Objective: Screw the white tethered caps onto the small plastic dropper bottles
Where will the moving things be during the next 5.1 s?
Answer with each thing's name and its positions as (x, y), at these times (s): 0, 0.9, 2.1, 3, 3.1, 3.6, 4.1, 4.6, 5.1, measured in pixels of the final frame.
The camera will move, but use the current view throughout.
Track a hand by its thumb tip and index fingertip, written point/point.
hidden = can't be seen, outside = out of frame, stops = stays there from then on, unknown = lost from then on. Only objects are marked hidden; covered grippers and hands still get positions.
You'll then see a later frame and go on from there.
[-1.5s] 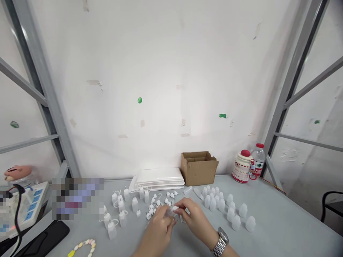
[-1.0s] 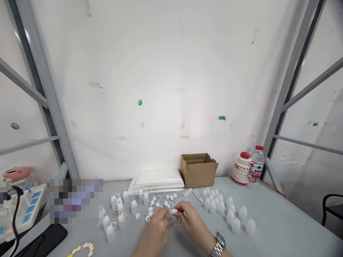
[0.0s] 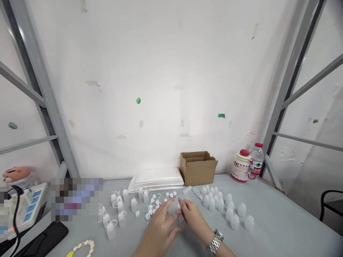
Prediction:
small translucent dropper bottle: (175, 214) (164, 198) (171, 205) (171, 205) (171, 205) (171, 205) (172, 208) (150, 231) (82, 232)
white tethered cap: (172, 203) (169, 194) (176, 201) (176, 202) (176, 202) (176, 202) (176, 205) (153, 228) (84, 227)
left hand: (176, 224)/(180, 216) (164, 196)/(165, 199) (171, 203)/(172, 204) (171, 203)/(171, 204) (171, 203)/(171, 204) (171, 204)/(172, 204) (174, 208)/(174, 208) (147, 237)/(148, 228) (90, 229)/(88, 228)
right hand: (177, 196)/(182, 211) (186, 190)/(181, 190) (183, 194)/(184, 203) (183, 194)/(184, 203) (183, 194)/(184, 203) (183, 194)/(184, 203) (181, 197)/(183, 207) (171, 213)/(170, 219) (174, 210)/(172, 207)

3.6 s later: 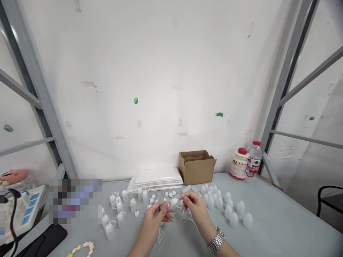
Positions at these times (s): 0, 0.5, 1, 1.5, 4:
small translucent dropper bottle: (170, 205) (171, 208) (149, 232) (79, 236) hidden
white tethered cap: (175, 201) (175, 204) (153, 229) (80, 231) hidden
left hand: (170, 203)/(171, 204) (173, 207)/(173, 208) (146, 237)/(147, 228) (89, 231)/(87, 229) (104, 233)/(108, 216)
right hand: (182, 193)/(183, 203) (180, 196)/(182, 206) (170, 212)/(169, 218) (173, 210)/(171, 207) (189, 190)/(184, 191)

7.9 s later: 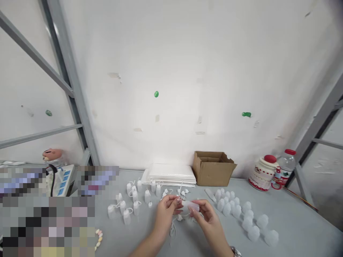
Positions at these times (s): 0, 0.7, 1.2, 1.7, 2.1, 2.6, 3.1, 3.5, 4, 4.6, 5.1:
small translucent dropper bottle: (192, 207) (188, 209) (188, 210) (187, 209) (187, 207) (186, 210) (187, 213) (188, 216) (187, 221) (188, 210) (187, 210)
thin white cap tether: (180, 201) (193, 195) (193, 205) (194, 199) (194, 200) (194, 197) (195, 202) (196, 204) (191, 198) (176, 210) (182, 219)
left hand: (181, 197)/(179, 199) (181, 199)/(185, 198) (183, 202)/(188, 201) (181, 204)/(189, 201) (181, 202)/(190, 201) (181, 204)/(188, 202) (187, 204)/(194, 207) (181, 205)/(193, 206) (184, 207)/(191, 213) (181, 204)/(188, 198) (185, 211)/(189, 202)
right hand: (192, 209)/(192, 206) (186, 213)/(187, 211) (186, 215)/(186, 212) (185, 212)/(185, 215) (189, 210)/(188, 220) (186, 213)/(186, 218) (190, 213)/(187, 222) (193, 216)/(184, 219) (191, 221)/(183, 229) (185, 215)/(189, 215) (184, 214)/(187, 217)

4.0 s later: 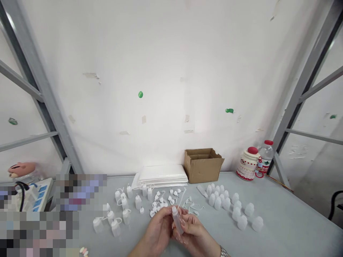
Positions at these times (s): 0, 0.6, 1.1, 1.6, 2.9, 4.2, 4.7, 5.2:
small translucent dropper bottle: (178, 222) (179, 211) (179, 211) (178, 211) (165, 201) (177, 217) stops
thin white cap tether: (182, 198) (168, 212) (174, 221) (171, 221) (173, 214) (195, 224) (195, 223) hidden
white nozzle cap: hidden hidden hidden hidden (181, 204) (184, 213) (184, 208) (184, 212)
left hand: (175, 208)/(183, 213) (173, 205)/(180, 198) (177, 212)/(181, 201) (174, 207)/(180, 199) (172, 202)/(169, 196) (182, 216)/(180, 199) (179, 213)/(178, 195) (179, 218)/(181, 196)
right hand: (182, 221)/(175, 231) (177, 216)/(181, 215) (176, 215)/(180, 217) (175, 217)/(180, 217) (182, 205)/(182, 206) (186, 211)/(186, 214) (183, 208)/(181, 207) (182, 205)/(189, 220)

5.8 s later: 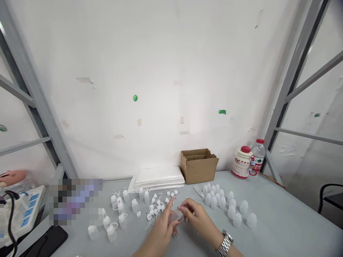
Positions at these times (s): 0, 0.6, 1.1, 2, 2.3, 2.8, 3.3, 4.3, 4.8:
small translucent dropper bottle: (174, 217) (172, 215) (169, 210) (162, 208) (162, 208) (170, 209) (172, 210) stops
thin white cap tether: hidden hidden (181, 207) (171, 211) (171, 211) (185, 202) stops
white nozzle cap: (181, 211) (180, 210) (173, 203) (163, 199) (163, 199) (176, 205) (178, 207) stops
left hand: (177, 218)/(175, 196) (176, 216)/(172, 193) (173, 208)/(174, 203) (170, 201)/(170, 203) (169, 202)/(170, 203) (174, 209)/(174, 204) (174, 214)/(176, 204) stops
right hand: (180, 207)/(180, 215) (180, 209)/(178, 209) (183, 199)/(180, 201) (177, 213)/(174, 216) (174, 214)/(173, 218) (190, 195)/(192, 206) (187, 198)/(187, 205) stops

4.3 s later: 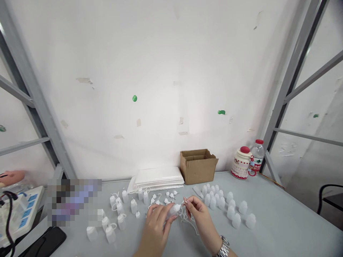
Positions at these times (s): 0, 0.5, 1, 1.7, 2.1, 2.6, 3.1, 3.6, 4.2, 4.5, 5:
small translucent dropper bottle: (172, 211) (173, 211) (174, 213) (176, 215) (166, 201) (127, 232) stops
thin white cap tether: (183, 204) (183, 205) (182, 206) (183, 205) (176, 193) (153, 206) (130, 217) stops
white nozzle cap: (177, 208) (177, 209) (178, 211) (180, 212) (171, 197) (148, 210) (125, 224) stops
small translucent dropper bottle: (207, 201) (207, 201) (207, 201) (207, 201) (207, 201) (207, 201) (207, 201) (207, 201) (175, 211) (174, 215) (175, 206)
left hand: (172, 216)/(175, 205) (172, 216)/(176, 206) (173, 217)/(177, 209) (179, 222)/(178, 210) (171, 215)/(176, 203) (151, 204)/(154, 203) (168, 213)/(175, 213) (168, 216)/(171, 212) (163, 207)/(164, 210) (161, 198)/(159, 203) (162, 198)/(158, 195)
right hand: (185, 199)/(185, 208) (185, 199)/(186, 208) (183, 201)/(187, 211) (185, 201)/(188, 211) (177, 194)/(175, 200) (121, 222)/(130, 221) (157, 200)/(155, 198) (208, 193)/(208, 196) (173, 213)/(174, 212) (173, 218)/(173, 215) (177, 212)/(173, 204)

